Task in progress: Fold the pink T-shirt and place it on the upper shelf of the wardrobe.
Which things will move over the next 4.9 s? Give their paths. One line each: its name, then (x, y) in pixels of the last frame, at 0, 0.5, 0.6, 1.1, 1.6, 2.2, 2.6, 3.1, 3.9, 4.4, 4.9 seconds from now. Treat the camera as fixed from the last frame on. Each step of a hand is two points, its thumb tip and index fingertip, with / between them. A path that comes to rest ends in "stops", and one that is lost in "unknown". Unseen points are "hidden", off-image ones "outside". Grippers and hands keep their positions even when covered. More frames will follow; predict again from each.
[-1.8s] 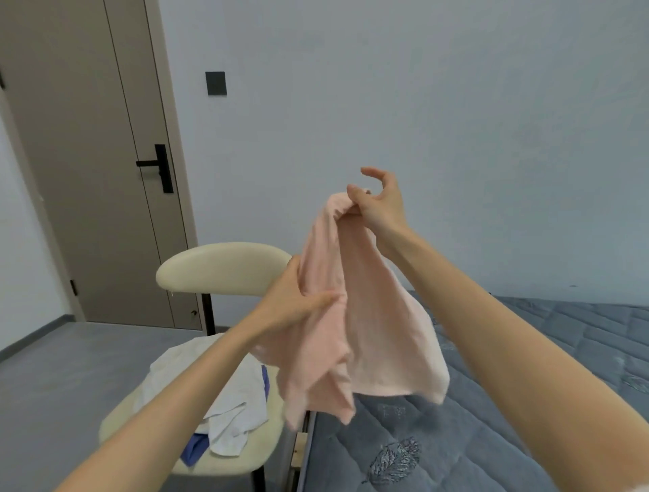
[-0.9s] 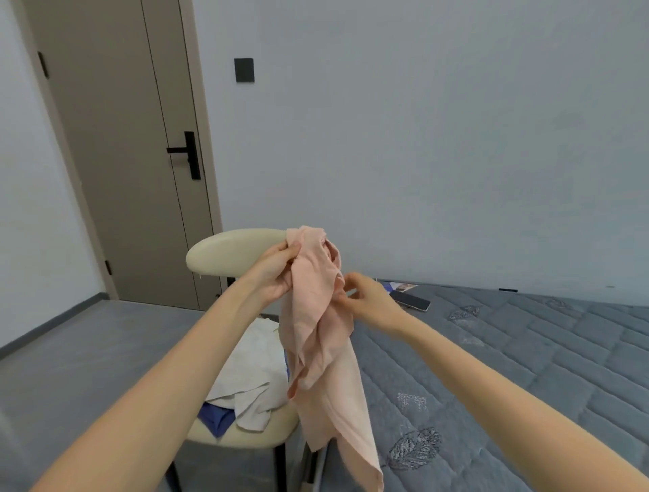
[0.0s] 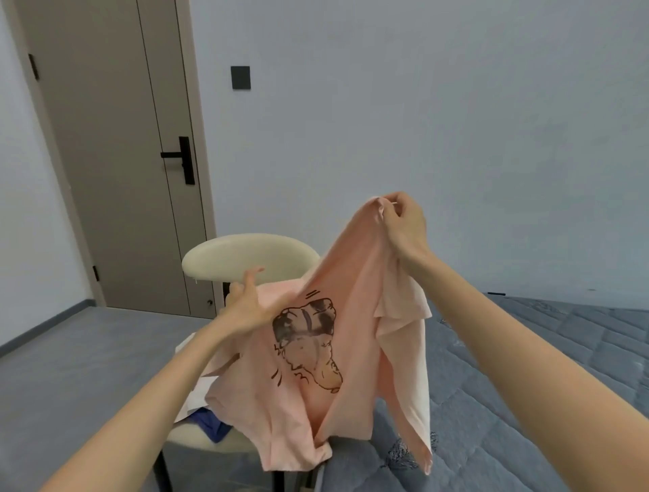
pink T-shirt: (335, 355) (343, 374) (356, 369) (486, 311) (496, 434) (462, 449) (454, 422) (457, 406) (459, 418) (456, 421) (456, 427)
left hand: (290, 292)/(261, 266) (258, 287)/(280, 280) (267, 274)/(284, 270) (326, 177)/(342, 145) (389, 272)/(402, 258) (371, 329)/(371, 328) (387, 322)/(393, 324) (407, 347)/(407, 320) (370, 433)/(358, 410) (377, 438)/(375, 438) (353, 449)/(348, 432)
right hand: (383, 198)/(377, 205) (400, 269)/(414, 267) (431, 253)/(442, 262) outside (628, 297)/(622, 281) (545, 370)/(543, 370) (529, 361)/(531, 360) (494, 370)/(491, 347) outside/(430, 474) outside outside

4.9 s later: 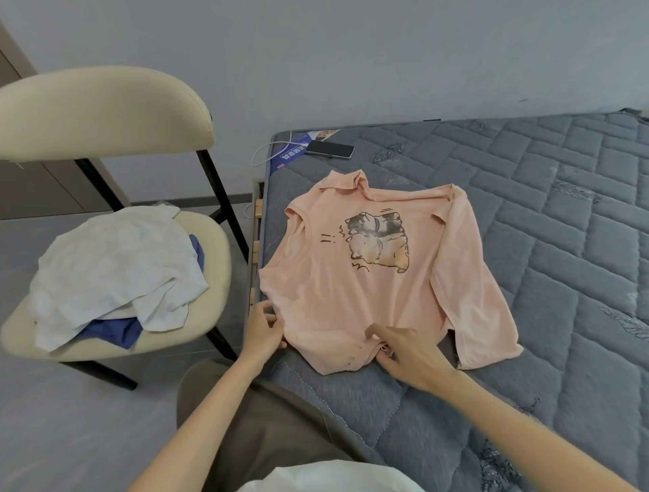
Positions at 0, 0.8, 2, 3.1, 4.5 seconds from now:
left hand: (281, 317)/(275, 302) (299, 350)/(325, 334) (308, 299)/(301, 310) (280, 287)/(266, 272) (398, 315)/(399, 289)
right hand: (378, 346)/(370, 337) (405, 368)/(391, 368) (384, 330)/(396, 319) (355, 288)/(358, 285) (471, 307)/(465, 297)

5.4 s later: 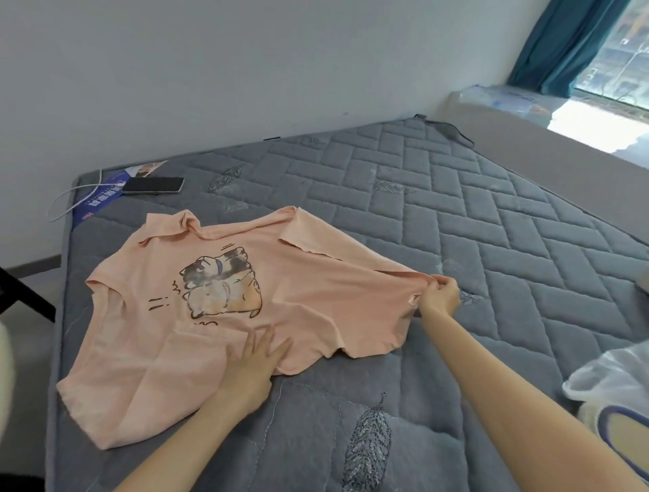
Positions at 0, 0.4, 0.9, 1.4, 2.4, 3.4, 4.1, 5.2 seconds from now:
pink T-shirt: (248, 304) (242, 307) (242, 312) (247, 312) (243, 326) (250, 316) (236, 299) (235, 287)
left hand: (256, 372)/(288, 332) (247, 369)/(292, 345) (233, 387)/(257, 338) (221, 402)/(247, 353) (135, 458)/(167, 398) (110, 301)/(110, 311) (83, 285)/(79, 284) (137, 240)/(149, 246)
right hand: (438, 284)/(431, 279) (417, 271)/(420, 265) (408, 318)/(410, 322) (400, 324)/(404, 321) (268, 406)/(252, 402) (207, 298)/(206, 277) (200, 248)/(202, 234) (198, 213)/(197, 215)

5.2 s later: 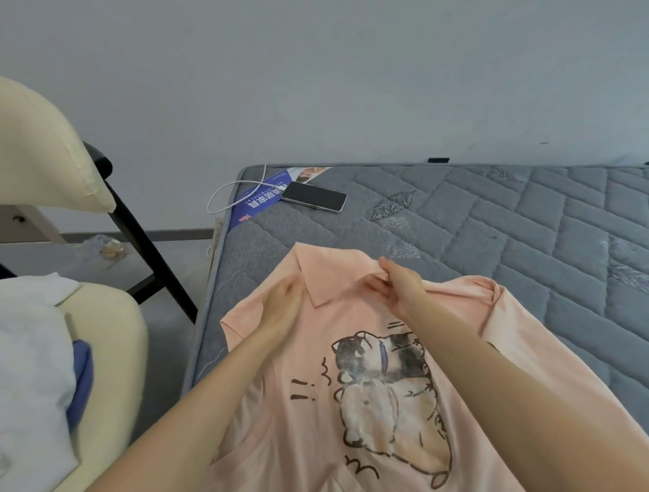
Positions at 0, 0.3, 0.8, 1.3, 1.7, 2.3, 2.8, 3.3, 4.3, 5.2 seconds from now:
pink T-shirt: (406, 396) (416, 409) (410, 400) (408, 396) (412, 401) (406, 402) (408, 399) (412, 400) (414, 453) (386, 461)
left hand: (298, 280)/(309, 291) (314, 265)/(307, 279) (293, 270)/(294, 270) (288, 258)/(301, 265) (307, 298)/(310, 300) (342, 290)/(338, 258) (342, 303)/(322, 270) (345, 313)/(334, 283) (254, 391)/(227, 350) outside/(202, 463)
right hand: (375, 263)/(374, 267) (388, 324)/(392, 330) (382, 269)/(384, 264) (390, 265)/(394, 273) (387, 297)/(401, 296) (383, 261)/(388, 276) (406, 263)/(402, 276) (383, 313)/(392, 304) (330, 323)/(325, 317) (226, 342)/(256, 294)

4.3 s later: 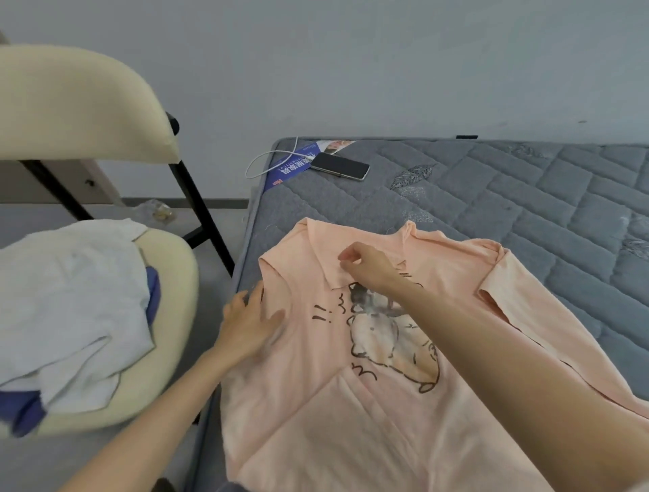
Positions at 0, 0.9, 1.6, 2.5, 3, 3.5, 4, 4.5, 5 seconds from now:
pink T-shirt: (406, 365) (382, 367) (382, 358) (358, 370) (407, 369) (413, 376) (410, 381) (415, 366) (435, 347)
left hand: (281, 308)/(261, 278) (285, 443)/(242, 347) (268, 431)/(256, 367) (266, 388)/(292, 323) (423, 447)/(442, 377) (477, 453)/(487, 429) (386, 353)/(392, 320) (406, 330)/(406, 299) (435, 311)/(415, 271)
right hand: (344, 262)/(340, 259) (259, 277)/(285, 242) (304, 253)/(311, 247) (301, 209)/(308, 208) (407, 241)/(418, 236) (440, 240)/(429, 241) (446, 324)/(442, 311) (482, 281)/(473, 283) (545, 277)/(537, 285)

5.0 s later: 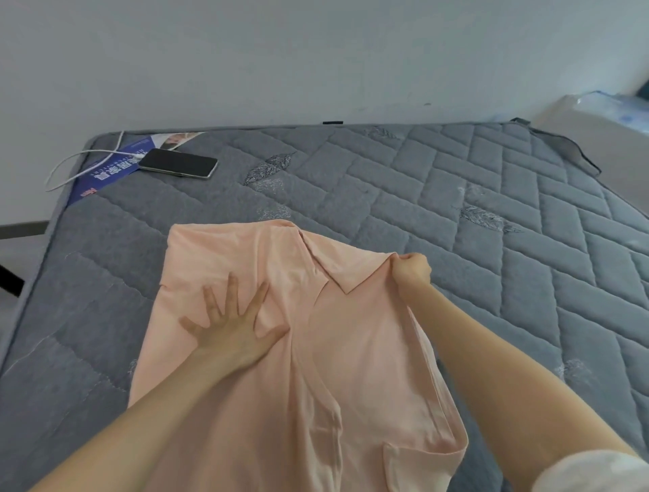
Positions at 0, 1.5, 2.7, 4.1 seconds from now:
pink T-shirt: (299, 360) (285, 350) (278, 416) (270, 428)
left hand: (288, 322)/(264, 279) (272, 320)/(252, 285) outside/(191, 439) outside
right hand: (397, 258)/(394, 266) (323, 266)/(331, 279) (327, 443)/(356, 409) (180, 358)/(194, 326)

